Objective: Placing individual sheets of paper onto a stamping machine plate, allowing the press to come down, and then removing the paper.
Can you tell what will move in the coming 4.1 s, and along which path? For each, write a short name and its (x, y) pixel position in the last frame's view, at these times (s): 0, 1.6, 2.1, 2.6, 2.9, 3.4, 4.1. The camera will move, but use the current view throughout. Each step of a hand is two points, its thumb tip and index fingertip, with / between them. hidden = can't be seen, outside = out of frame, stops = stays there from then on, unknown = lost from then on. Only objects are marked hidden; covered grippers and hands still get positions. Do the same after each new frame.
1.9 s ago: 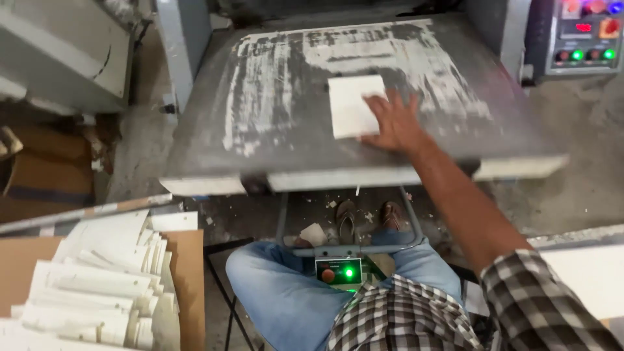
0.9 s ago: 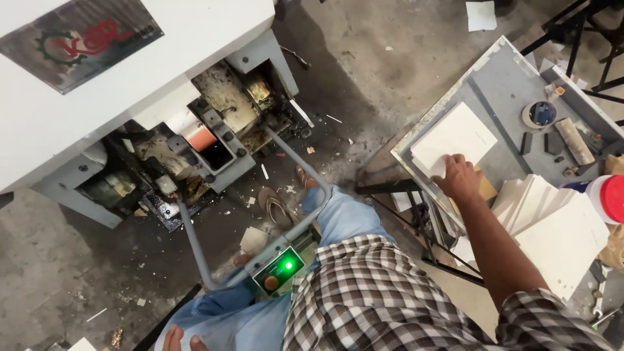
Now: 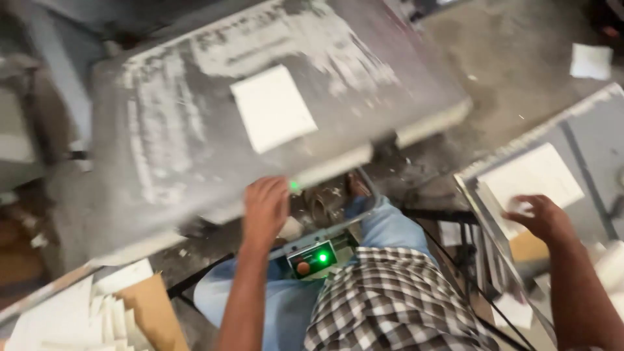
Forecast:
white paper sheet: (531, 187) (266, 146) (267, 150) (262, 131) hidden hidden hidden
right hand: (502, 216)/(515, 199) (315, 164)/(299, 154) (303, 183)/(297, 154) (278, 145)/(281, 116) (310, 161)/(312, 142) (472, 219)/(503, 196) (488, 222)/(497, 202)

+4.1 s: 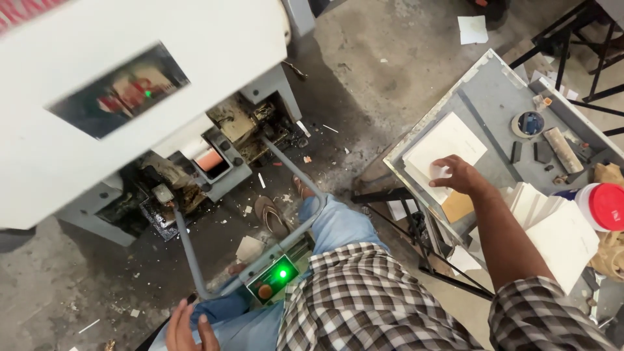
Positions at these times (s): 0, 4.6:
left hand: (200, 314)/(189, 308) (173, 344)/(156, 343)

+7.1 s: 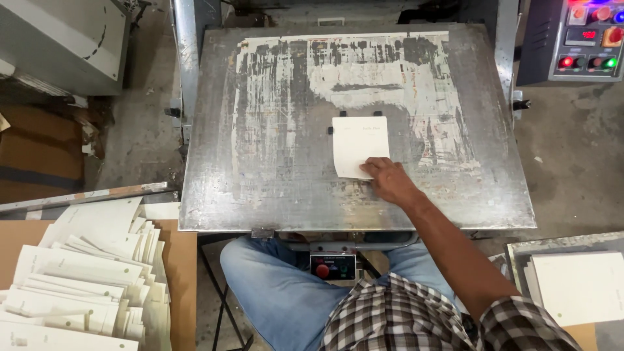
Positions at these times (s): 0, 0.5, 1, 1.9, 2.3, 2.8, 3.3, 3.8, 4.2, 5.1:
white paper sheet: (361, 147) (356, 126) (416, 184) (411, 174) (413, 174) (382, 183) (368, 192) (340, 207) (369, 183) (371, 151)
right hand: (375, 183)/(364, 166) (382, 151)/(369, 141) (459, 204)/(451, 190) (421, 220)/(422, 199) (434, 209)/(438, 191) (411, 193)/(410, 177) (393, 201)/(396, 205) (377, 216)/(372, 203) (411, 203)/(418, 199) (388, 183)/(377, 167)

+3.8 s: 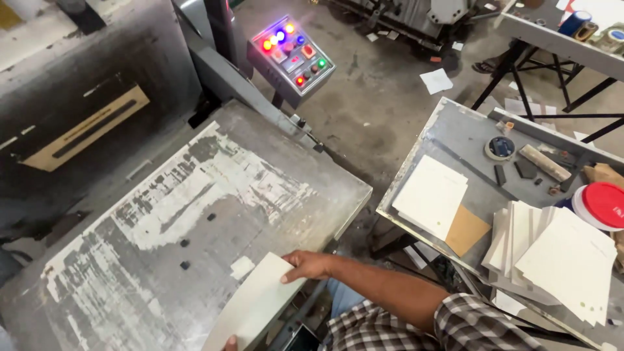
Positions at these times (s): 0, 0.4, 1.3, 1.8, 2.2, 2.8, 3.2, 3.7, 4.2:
white paper sheet: (252, 304) (259, 260) (236, 238) (233, 240) (234, 243) (236, 242) (225, 234) hidden hidden
left hand: (235, 327)/(229, 319) (237, 319)/(222, 310) (317, 327)/(317, 315) (330, 326)/(333, 323) (333, 330)/(334, 327) (335, 341)/(335, 337) (326, 337)/(326, 332) (301, 336)/(299, 318) outside/(285, 335)
right hand: (283, 280)/(274, 272) (297, 244)/(304, 232) (270, 247)/(251, 244) (267, 251)/(248, 246) (256, 273)/(243, 244) (253, 263)/(244, 240) (231, 251)/(226, 225) (313, 251)/(309, 247) (426, 224)/(433, 201)

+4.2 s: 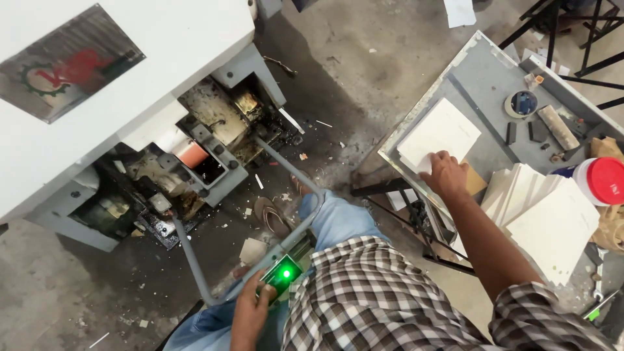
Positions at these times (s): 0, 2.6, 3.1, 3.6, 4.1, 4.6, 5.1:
white paper sheet: (440, 138) (216, 168) (221, 172) (214, 168) hidden hidden hidden
white paper sheet: hidden (435, 157) (435, 157) (435, 157) (435, 157) (452, 144) (453, 148)
right hand: (419, 176)/(431, 153) (260, 184)/(240, 177) (255, 203)/(239, 177) (252, 198)/(229, 170) (218, 194)/(207, 174) (419, 182)/(438, 152) (437, 182)/(441, 163)

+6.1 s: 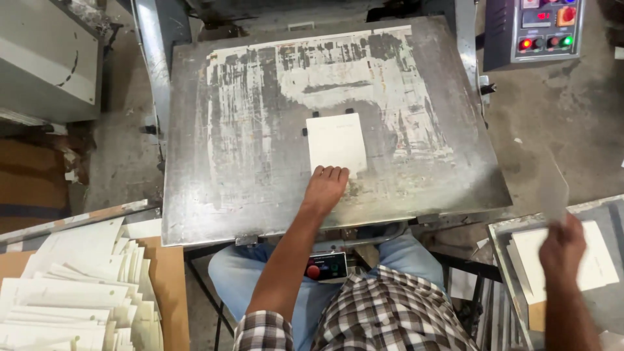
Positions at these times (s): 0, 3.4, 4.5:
white paper sheet: (553, 187) hidden (342, 141)
white paper sheet: (575, 258) (550, 256) (564, 192)
left hand: (338, 182)/(342, 172) (209, 256)/(207, 248) (341, 182)/(345, 171)
right hand: (553, 222)/(553, 221) (511, 275)/(529, 261) (558, 220)/(557, 215)

